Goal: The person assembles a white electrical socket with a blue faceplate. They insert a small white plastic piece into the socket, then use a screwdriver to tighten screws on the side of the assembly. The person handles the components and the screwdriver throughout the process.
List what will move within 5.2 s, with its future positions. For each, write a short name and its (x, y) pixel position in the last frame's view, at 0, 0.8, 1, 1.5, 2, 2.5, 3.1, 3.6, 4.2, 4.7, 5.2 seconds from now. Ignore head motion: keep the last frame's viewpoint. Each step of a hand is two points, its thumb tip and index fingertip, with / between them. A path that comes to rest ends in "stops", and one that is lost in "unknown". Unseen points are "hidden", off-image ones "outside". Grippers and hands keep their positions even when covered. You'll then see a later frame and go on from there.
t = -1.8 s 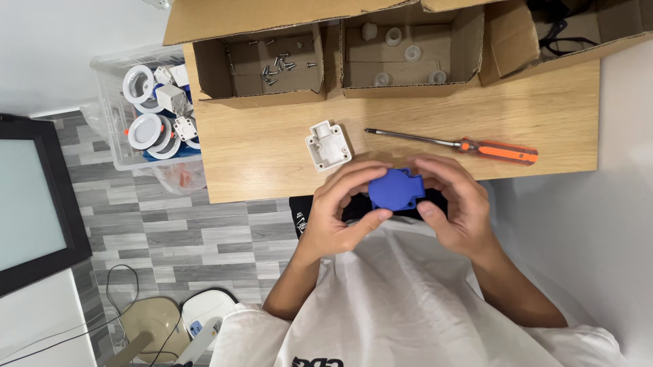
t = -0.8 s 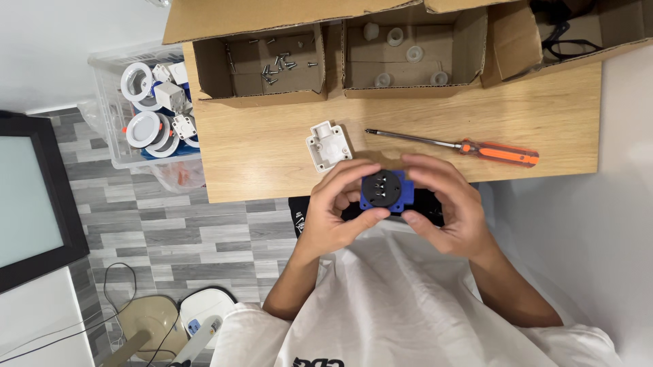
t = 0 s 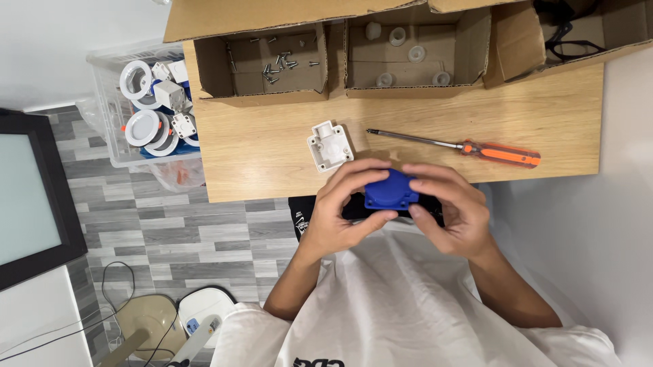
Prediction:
blue socket faceplate with black core: (391, 191) (392, 202) (396, 198) (387, 198) (280, 66) hidden hidden hidden hidden hidden hidden
white plastic socket housing: (331, 147) (331, 147) (331, 147) (331, 147) (331, 147) (331, 147) (331, 147) (354, 162) (380, 170) (381, 164) (370, 166)
left hand: (398, 214)/(388, 171) (388, 222)/(384, 172) (392, 227)/(384, 183) (398, 223)/(389, 174) (313, 89)/(264, 40) (237, 6)/outside (363, 166)/(327, 115) (372, 193)/(343, 135) (375, 197)/(361, 137) (367, 186)/(368, 129) (370, 192)/(365, 137)
right hand: (409, 206)/(412, 182) (410, 214)/(417, 203) (422, 218)/(423, 162) (402, 204)/(411, 189) (401, 186)/(401, 166) (393, 185)/(388, 173) (385, 182)/(379, 174) (394, 181)/(391, 151) (386, 194)/(400, 144) (381, 184)/(398, 141) (384, 189)/(397, 131)

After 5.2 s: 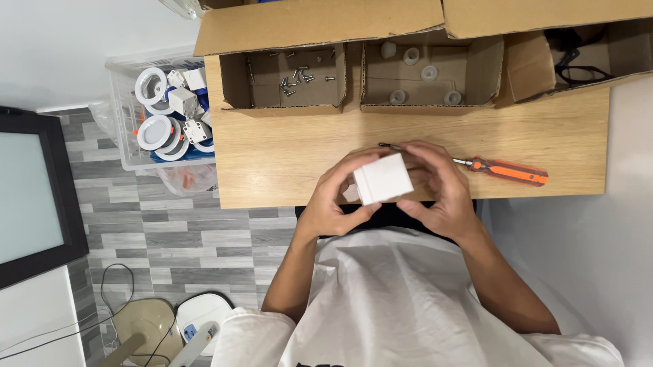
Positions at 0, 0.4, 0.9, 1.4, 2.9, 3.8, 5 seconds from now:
left hand: (382, 204)/(379, 151) (374, 194)/(377, 155) (393, 212)/(380, 146) (393, 213)/(385, 151) (391, 208)/(385, 168) (390, 205)/(388, 172) (392, 205)/(390, 171)
right hand: (396, 201)/(409, 146) (392, 202)/(407, 148) (395, 200)/(416, 158) (396, 198)/(419, 166) (387, 198)/(390, 158) stops

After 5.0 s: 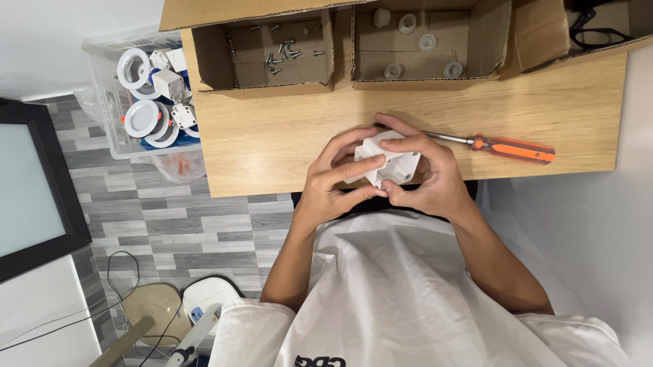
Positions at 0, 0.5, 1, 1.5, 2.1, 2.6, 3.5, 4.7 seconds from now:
white plastic socket housing: (388, 159) (387, 158) (388, 160) (388, 159) (387, 159) (386, 160) (387, 160) (378, 170)
left hand: (388, 191)/(385, 156) (388, 189)/(385, 154) (388, 193)/(386, 158) (389, 191)/(387, 162) (390, 193)/(388, 165) (391, 193)/(388, 165) (380, 185)/(369, 144) (394, 207)/(351, 164)
right hand: (378, 186)/(380, 144) (377, 186)/(379, 141) (395, 162)/(376, 140) (391, 163)/(376, 142) (392, 163)/(374, 145) (394, 162)/(374, 145) (419, 164)/(388, 132) (402, 159)/(384, 138)

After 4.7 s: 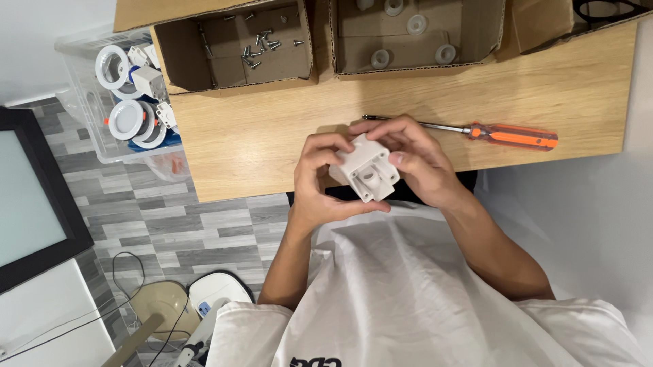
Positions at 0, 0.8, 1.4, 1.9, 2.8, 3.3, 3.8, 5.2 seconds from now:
left hand: (386, 208)/(338, 165) (392, 192)/(368, 156) (392, 193)/(369, 159) (390, 190)/(368, 157) (390, 191)/(365, 153) (389, 187)/(364, 150) (373, 171)/(366, 150) (363, 170)/(367, 150)
right hand: (392, 156)/(372, 134) (383, 155)/(367, 140) (381, 156)/(366, 141) (377, 154)/(366, 143) (383, 153)/(370, 141) (372, 165)/(368, 139) (355, 177)/(367, 138) (353, 178)/(367, 142)

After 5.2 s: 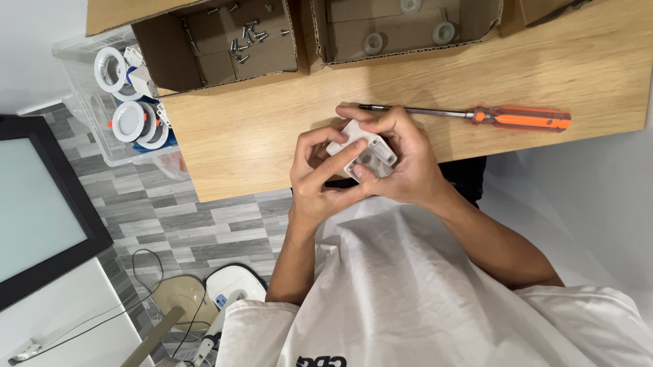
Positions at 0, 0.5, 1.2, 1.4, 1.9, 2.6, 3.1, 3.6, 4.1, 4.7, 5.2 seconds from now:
white plastic socket housing: (362, 151) (363, 152) (363, 152) (363, 151) (361, 149) (363, 151) (362, 152) (359, 152) (358, 155) (357, 160) (364, 164)
left hand: (359, 162)/(360, 141) (359, 161)/(363, 140) (362, 160)/(362, 141) (363, 158)/(363, 139) (358, 161)/(359, 140) (372, 164)/(362, 139) (376, 169)/(361, 140) (379, 176)/(358, 141) (380, 182)/(359, 139) (381, 187)/(358, 141) (385, 202)/(353, 149)
right hand: (348, 171)/(362, 132) (349, 170)/(363, 133) (351, 163)/(362, 131) (353, 166)/(364, 131) (350, 165)/(344, 137) (355, 162)/(348, 144) (355, 163)/(348, 144) (353, 162)/(349, 142) (356, 158)/(350, 140) (355, 158)/(349, 142) (401, 135)/(376, 128)

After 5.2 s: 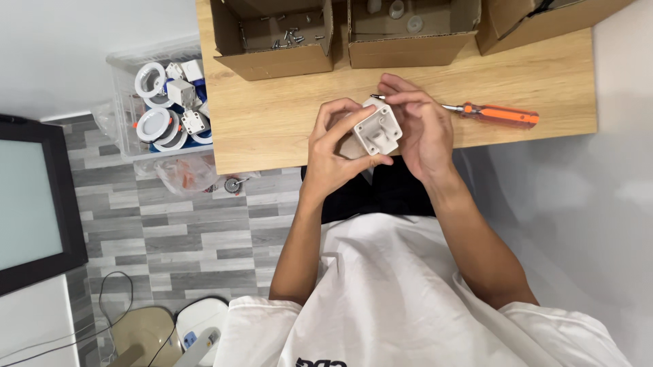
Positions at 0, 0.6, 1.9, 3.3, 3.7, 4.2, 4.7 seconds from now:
white plastic socket housing: (377, 128) (373, 145) (380, 143) (429, 59) outside outside hidden
left hand: (392, 163)/(371, 106) (387, 183)/(363, 118) (383, 177)/(363, 124) (359, 130)/(350, 104) (360, 135)/(353, 117) (355, 137)/(348, 121) (280, 155)/(272, 144)
right hand: (408, 109)/(387, 102) (407, 119)/(405, 122) (398, 189)/(403, 107) (434, 95)/(448, 34) outside outside (490, 100)/(492, 75)

